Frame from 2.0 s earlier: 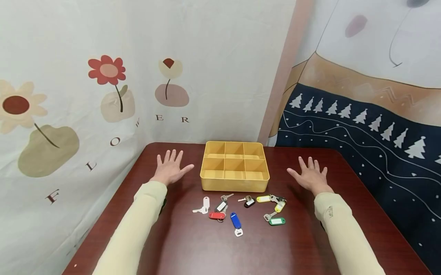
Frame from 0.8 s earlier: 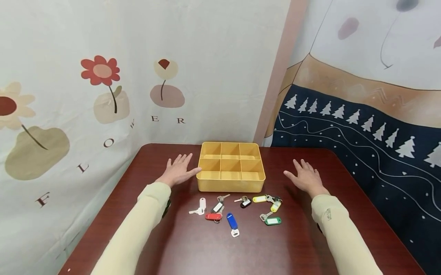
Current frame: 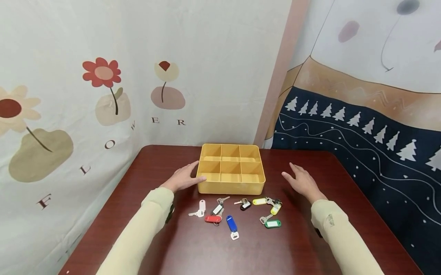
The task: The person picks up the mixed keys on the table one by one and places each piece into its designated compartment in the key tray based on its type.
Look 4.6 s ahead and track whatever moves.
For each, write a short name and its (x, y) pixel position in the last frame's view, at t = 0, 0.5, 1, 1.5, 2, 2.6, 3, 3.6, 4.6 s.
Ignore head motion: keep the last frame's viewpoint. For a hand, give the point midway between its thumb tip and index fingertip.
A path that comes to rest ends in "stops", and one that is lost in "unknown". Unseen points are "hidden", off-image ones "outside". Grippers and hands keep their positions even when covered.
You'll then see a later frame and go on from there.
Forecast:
key with yellow tag: (276, 207) (276, 207) (276, 207) (276, 207) (276, 207) (276, 208) (276, 208) (283, 199) (280, 179)
right hand: (281, 169) (279, 173) (277, 184) (277, 198) (275, 202) (275, 204) (275, 204) (278, 192) (277, 171)

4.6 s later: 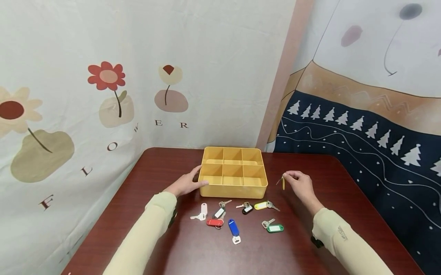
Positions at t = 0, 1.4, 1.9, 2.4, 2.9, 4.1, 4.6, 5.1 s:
key with yellow tag: (283, 183) (259, 152) hidden hidden hidden hidden hidden hidden
right hand: (279, 174) (255, 145) (250, 144) (255, 144) (264, 149) (273, 172) (272, 182) (269, 195)

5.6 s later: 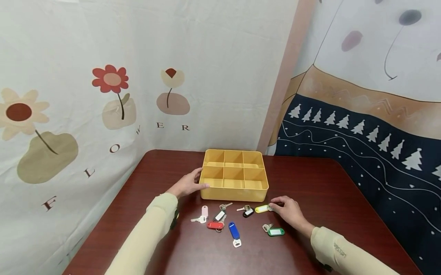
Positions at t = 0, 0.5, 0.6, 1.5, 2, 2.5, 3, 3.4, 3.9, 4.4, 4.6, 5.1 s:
key with yellow tag: (264, 209) (264, 208) (264, 208) (269, 202) (278, 187) (278, 176) (272, 166) (264, 158) (257, 156) hidden hidden hidden
right hand: (265, 205) (263, 206) (263, 206) (268, 198) (277, 182) (277, 171) (270, 160) (262, 152) (254, 150) (253, 149) (256, 148) (258, 151)

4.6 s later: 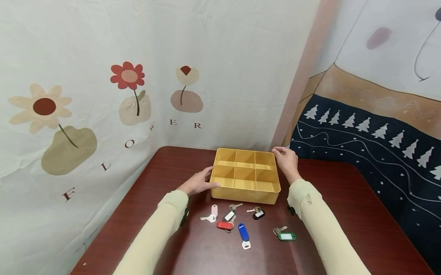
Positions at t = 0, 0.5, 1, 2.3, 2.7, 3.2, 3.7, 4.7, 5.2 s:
right hand: (268, 149) (271, 152) (272, 155) (274, 164) (277, 175) (280, 193) (277, 214) (271, 231) (271, 231)

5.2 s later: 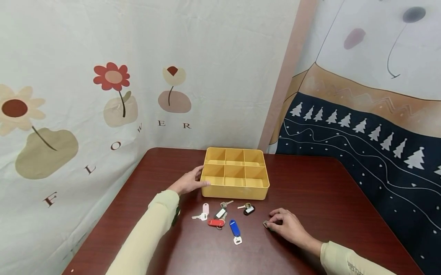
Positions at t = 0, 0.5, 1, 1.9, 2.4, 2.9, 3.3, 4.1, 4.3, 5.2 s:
key with green tag: (268, 226) (266, 214) (264, 193) (254, 164) (245, 157) (239, 157) (239, 155) hidden hidden hidden
right hand: (261, 227) (260, 209) (259, 188) (250, 157) (241, 151) (233, 150) (234, 148) (237, 147) (239, 147) (252, 163)

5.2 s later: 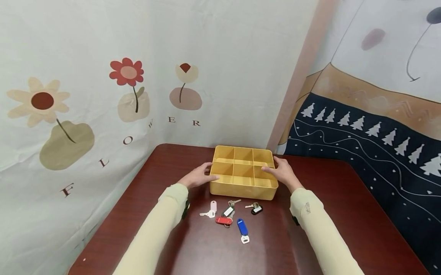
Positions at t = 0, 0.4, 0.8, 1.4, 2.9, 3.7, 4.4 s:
key with pale pink tag: (212, 209) (212, 209) (212, 209) (212, 209) (214, 208) (215, 201) (218, 173)
left hand: (209, 171) (200, 168) (195, 177) (199, 192) (208, 214) (209, 198) (212, 169)
right hand: (262, 162) (260, 172) stops

